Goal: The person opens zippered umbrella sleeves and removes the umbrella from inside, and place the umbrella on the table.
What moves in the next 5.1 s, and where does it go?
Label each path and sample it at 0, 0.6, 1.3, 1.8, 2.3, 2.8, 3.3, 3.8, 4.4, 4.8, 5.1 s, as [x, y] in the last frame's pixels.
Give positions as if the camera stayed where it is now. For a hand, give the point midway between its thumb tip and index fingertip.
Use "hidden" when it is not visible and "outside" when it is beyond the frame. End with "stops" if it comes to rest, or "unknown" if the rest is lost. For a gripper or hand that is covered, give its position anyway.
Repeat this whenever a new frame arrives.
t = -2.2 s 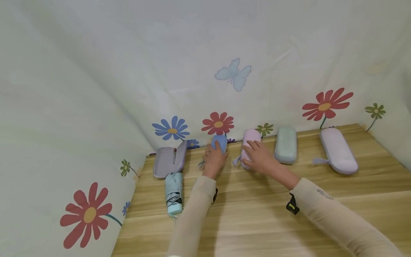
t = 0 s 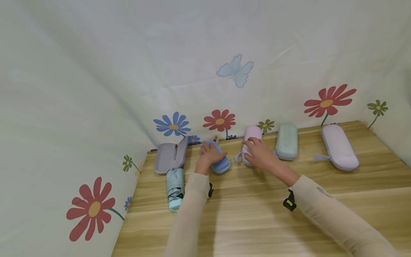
pink zippered umbrella case: [252, 145] [252, 145] [252, 145] [253, 144] [261, 144] stops
left hand: [214, 145] [213, 145] [215, 146] [218, 152] [220, 153] [216, 152] [216, 152] unknown
right hand: [239, 147] [234, 150] [228, 156] [231, 157] [239, 159] [229, 161] [224, 167] [224, 164] [224, 159] stops

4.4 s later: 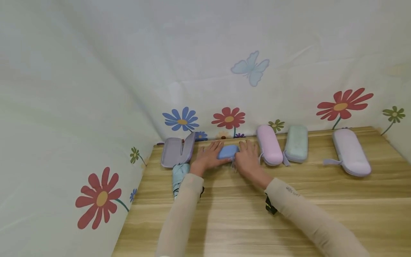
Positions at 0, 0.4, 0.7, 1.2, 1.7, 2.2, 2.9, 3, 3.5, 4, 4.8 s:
right hand: [232, 157] [233, 158] [235, 159] [236, 156] [238, 154] [239, 151] [239, 153] [239, 153] [240, 159] [230, 170] [231, 164]

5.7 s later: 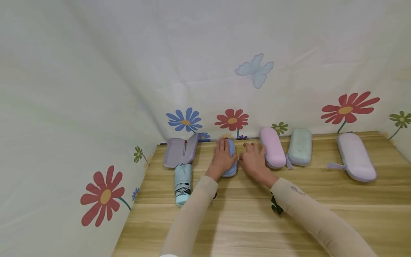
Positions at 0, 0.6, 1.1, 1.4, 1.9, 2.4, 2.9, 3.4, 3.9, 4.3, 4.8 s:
blue zippered umbrella case: [229, 158] [230, 162] [231, 166] [230, 166] [232, 154] [231, 157] [230, 157] stops
left hand: [226, 145] [228, 149] [231, 154] [232, 154] [223, 147] [220, 140] [220, 141] [222, 143] [224, 144] stops
right hand: [235, 160] [237, 156] [240, 152] [240, 152] [238, 164] [234, 171] [239, 168] [240, 164] [236, 157] [235, 150] [238, 148]

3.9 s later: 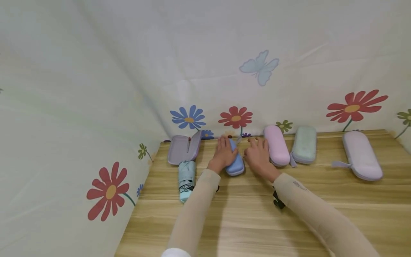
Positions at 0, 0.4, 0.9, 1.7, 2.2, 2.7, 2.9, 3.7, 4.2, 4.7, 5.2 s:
blue zippered umbrella case: [233, 157] [233, 158] [233, 158] [234, 158] [231, 156] [229, 153] [230, 150] [232, 148] [242, 145] [239, 146] [238, 147]
left hand: [227, 142] [230, 143] [230, 143] [230, 148] [231, 150] [232, 147] [236, 148] [232, 139] [232, 133] [225, 138] [229, 147]
right hand: [239, 155] [238, 148] [241, 147] [254, 150] [253, 151] [254, 152] [254, 151] [248, 147] [250, 147] [250, 147] [243, 144]

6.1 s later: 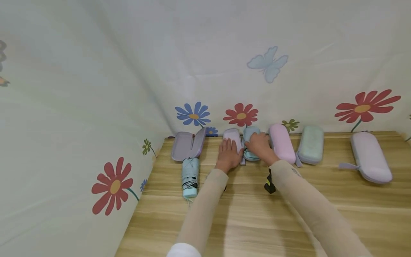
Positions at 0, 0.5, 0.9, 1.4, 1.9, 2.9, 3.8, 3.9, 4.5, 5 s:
blue zippered umbrella case: [242, 144] [242, 145] [242, 145] [243, 145] [243, 146] [234, 143] stops
light blue folded umbrella: [252, 143] [252, 143] [252, 143] [253, 143] [253, 141] [241, 178] stops
left hand: [233, 144] [233, 143] [233, 144] [234, 143] [233, 143] [227, 143] [230, 140] [233, 137] [269, 140] [286, 144]
right hand: [245, 141] [244, 139] [245, 139] [248, 137] [248, 135] [234, 170] [235, 166] [241, 165] [297, 150] [306, 147]

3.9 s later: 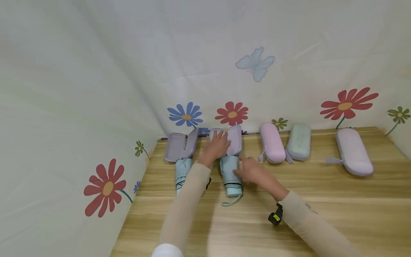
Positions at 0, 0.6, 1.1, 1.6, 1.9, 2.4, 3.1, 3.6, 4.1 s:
pink zippered umbrella case: [272, 143] [272, 143] [273, 143] [273, 143] [272, 144] [271, 144] [278, 153] stops
pale green zippered umbrella case: [299, 142] [299, 142] [300, 143] [316, 144] stops
left hand: [225, 137] [259, 138] [276, 142] [276, 142] [273, 141] [270, 143] [274, 152] [276, 146] [278, 144]
right hand: [233, 163] [286, 147] [294, 144] [305, 147] [293, 147] [289, 145] [294, 140] [300, 138] [302, 139]

